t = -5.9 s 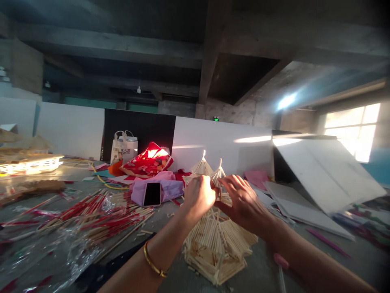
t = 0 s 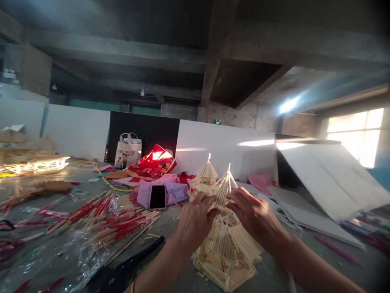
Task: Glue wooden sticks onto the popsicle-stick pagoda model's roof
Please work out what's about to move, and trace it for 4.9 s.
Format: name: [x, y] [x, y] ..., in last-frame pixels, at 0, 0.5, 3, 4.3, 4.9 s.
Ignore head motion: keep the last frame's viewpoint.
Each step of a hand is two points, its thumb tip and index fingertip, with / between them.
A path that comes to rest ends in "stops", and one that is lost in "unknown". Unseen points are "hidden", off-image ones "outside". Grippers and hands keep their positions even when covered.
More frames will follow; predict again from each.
short wooden stick: [222, 209] [220, 207] hidden [225, 199] [225, 198]
left hand: [216, 209]/[219, 200] [223, 207]/[220, 202] [211, 220]/[211, 201] [224, 203]/[219, 189] [223, 203]/[220, 189]

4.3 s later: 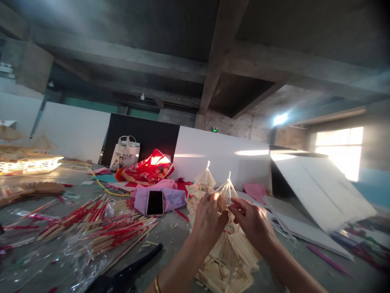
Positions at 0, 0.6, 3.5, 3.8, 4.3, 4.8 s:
pink hot glue gun: hidden hidden [271, 212] [259, 208] [250, 203] [234, 201]
left hand: [225, 210]/[220, 197] [224, 210]/[221, 196] [225, 218]/[215, 203] stops
right hand: [232, 205]/[229, 202] [232, 206]/[230, 201] [263, 216]/[267, 238] [255, 214]/[265, 240] [244, 209]/[259, 229] [228, 207]/[250, 223]

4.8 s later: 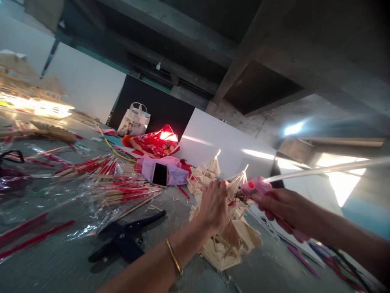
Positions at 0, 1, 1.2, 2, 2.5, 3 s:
pink hot glue gun: [261, 190] [283, 190] [281, 219] [278, 277] [286, 277] [286, 277]
right hand: [253, 195]/[269, 214] [278, 194]/[294, 223] unknown

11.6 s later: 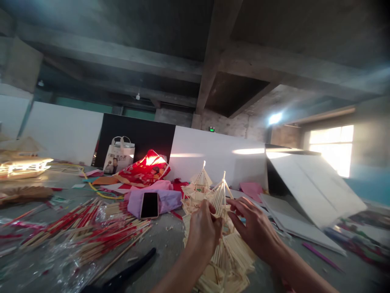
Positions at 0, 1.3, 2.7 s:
right hand: [232, 211]/[226, 203] [232, 217]/[224, 212] [229, 220]/[223, 213]

